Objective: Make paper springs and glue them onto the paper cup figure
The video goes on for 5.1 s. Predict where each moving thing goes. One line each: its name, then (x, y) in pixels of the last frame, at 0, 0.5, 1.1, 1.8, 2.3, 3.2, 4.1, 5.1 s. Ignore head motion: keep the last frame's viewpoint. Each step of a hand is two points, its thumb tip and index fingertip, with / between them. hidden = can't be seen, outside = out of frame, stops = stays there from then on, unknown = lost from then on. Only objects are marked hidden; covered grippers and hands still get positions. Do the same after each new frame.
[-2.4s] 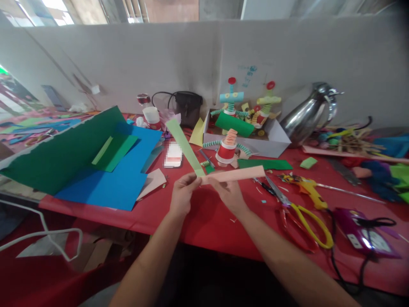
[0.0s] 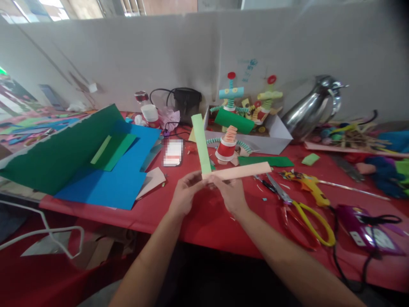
green and peach paper strip spring: (208, 177) (207, 179) (208, 180) (211, 182) (210, 183) (203, 178) (205, 177) (201, 194)
left hand: (207, 180)/(206, 171) (204, 180)/(203, 177) (205, 181)/(202, 179) (202, 182)/(206, 182) (201, 182)/(205, 172) (200, 176)/(194, 178) (203, 177)/(199, 177) (201, 195)/(199, 199)
right hand: (212, 175)/(210, 174) (212, 178)/(210, 178) (212, 176)/(211, 175) (213, 175)/(211, 176) (213, 182)/(211, 172) (207, 177)/(207, 178) (209, 176)/(208, 178) (200, 202)/(206, 201)

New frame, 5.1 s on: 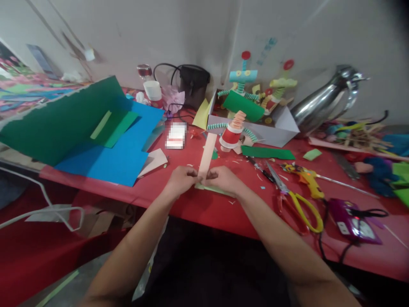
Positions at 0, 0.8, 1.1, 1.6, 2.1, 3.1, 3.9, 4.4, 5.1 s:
green and peach paper strip spring: (202, 177) (202, 178) (200, 178) (203, 189) (201, 196) (198, 192) (216, 167) stops
left hand: (201, 178)/(199, 181) (198, 181)/(199, 180) (197, 180)/(198, 180) (193, 179)/(201, 182) (189, 186)/(200, 191) (193, 191)/(196, 188) (218, 168)/(220, 163) (215, 167)/(216, 164) (213, 163)/(217, 161)
right hand: (200, 184)/(206, 183) (204, 182)/(205, 183) (204, 182)/(201, 181) (207, 183)/(200, 185) (200, 193)/(201, 187) (206, 195)/(193, 184) (223, 165)/(218, 168) (220, 164)/(215, 161) (222, 163)/(218, 161)

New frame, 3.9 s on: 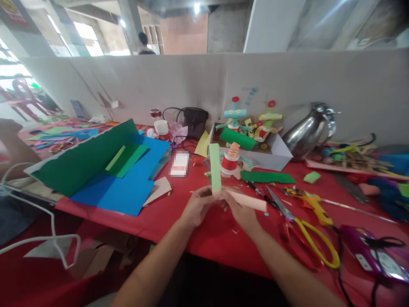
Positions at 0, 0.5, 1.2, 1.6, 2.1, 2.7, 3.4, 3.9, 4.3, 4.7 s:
green and peach paper strip spring: (217, 193) (215, 191) (216, 191) (218, 192) (220, 193) (223, 200) (219, 198) (210, 189) (214, 187) (213, 187)
left hand: (219, 195)/(220, 189) (216, 193)/(217, 190) (215, 190)/(218, 187) (217, 193)/(220, 187) (217, 194)/(216, 191) (219, 199)/(219, 195) (222, 199)/(218, 197) (208, 187)/(204, 183) (209, 190)/(207, 186) (211, 189)/(208, 186)
right hand: (224, 191)/(219, 194) (220, 190)/(217, 187) (223, 189)/(219, 187) (222, 192)/(221, 189) (223, 191)/(223, 189) (225, 193)/(223, 191) (218, 203)/(219, 199) (207, 208)/(215, 182) (215, 191)/(211, 191) (216, 189)/(216, 190)

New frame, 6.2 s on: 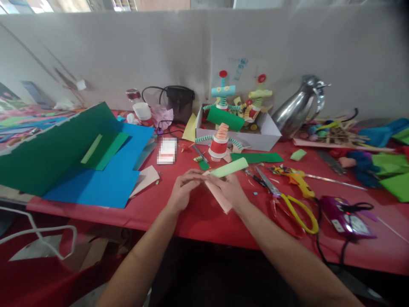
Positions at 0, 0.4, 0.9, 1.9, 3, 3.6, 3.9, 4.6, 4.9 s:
green and peach paper strip spring: (210, 177) (208, 179) (200, 174) (201, 176) (201, 176) (206, 177) (207, 182) stops
left hand: (202, 181)/(207, 179) (207, 185)/(206, 173) (201, 178)/(196, 172) (199, 178)/(196, 174) (198, 174)/(196, 177) (203, 179)/(202, 176) (203, 181)/(205, 174) (200, 176)/(204, 173) (205, 179)/(207, 176)
right hand: (208, 175)/(205, 177) (204, 180)/(204, 179) (202, 180)/(201, 170) (201, 183)/(201, 174) (204, 175)/(202, 174) (208, 174)/(208, 176) (209, 176)/(209, 177) (204, 184)/(203, 181) (208, 179)/(209, 175)

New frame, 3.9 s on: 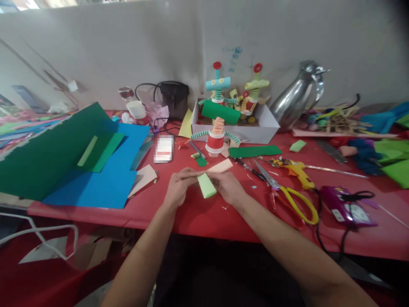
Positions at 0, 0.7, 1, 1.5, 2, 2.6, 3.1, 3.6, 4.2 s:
green and peach paper strip spring: (204, 179) (202, 179) (205, 177) (200, 172) stops
left hand: (200, 178)/(202, 171) (196, 173)/(201, 170) (201, 176)/(204, 173) (197, 170)/(199, 167) (197, 173)/(194, 172) (197, 174)/(197, 174) (198, 175)/(198, 173) (198, 172)/(198, 174) (197, 171)/(197, 171)
right hand: (206, 172)/(206, 174) (200, 181)/(200, 178) (205, 176)/(206, 171) (204, 171)/(203, 172) (204, 168)/(201, 172) (199, 176)/(201, 169) (200, 176)/(197, 175) (200, 178)/(200, 174) (202, 175)/(202, 167)

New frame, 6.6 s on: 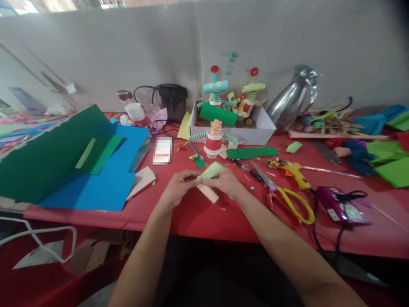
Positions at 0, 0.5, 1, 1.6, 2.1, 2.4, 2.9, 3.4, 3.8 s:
green and peach paper strip spring: (204, 181) (203, 167) (201, 169) (205, 168) (202, 170) (202, 171) stops
left hand: (202, 180)/(202, 175) (203, 168)/(201, 166) (200, 169)/(201, 167) (203, 172)/(204, 172) (204, 173)/(204, 172) (201, 175)/(202, 174) stops
right hand: (204, 180)/(208, 172) (203, 170)/(204, 165) (200, 173)/(200, 168) (201, 175)/(203, 173) (203, 175)/(201, 174) (202, 176)/(201, 176) (202, 176)/(201, 175) (204, 176)/(205, 172) (204, 177)/(204, 172)

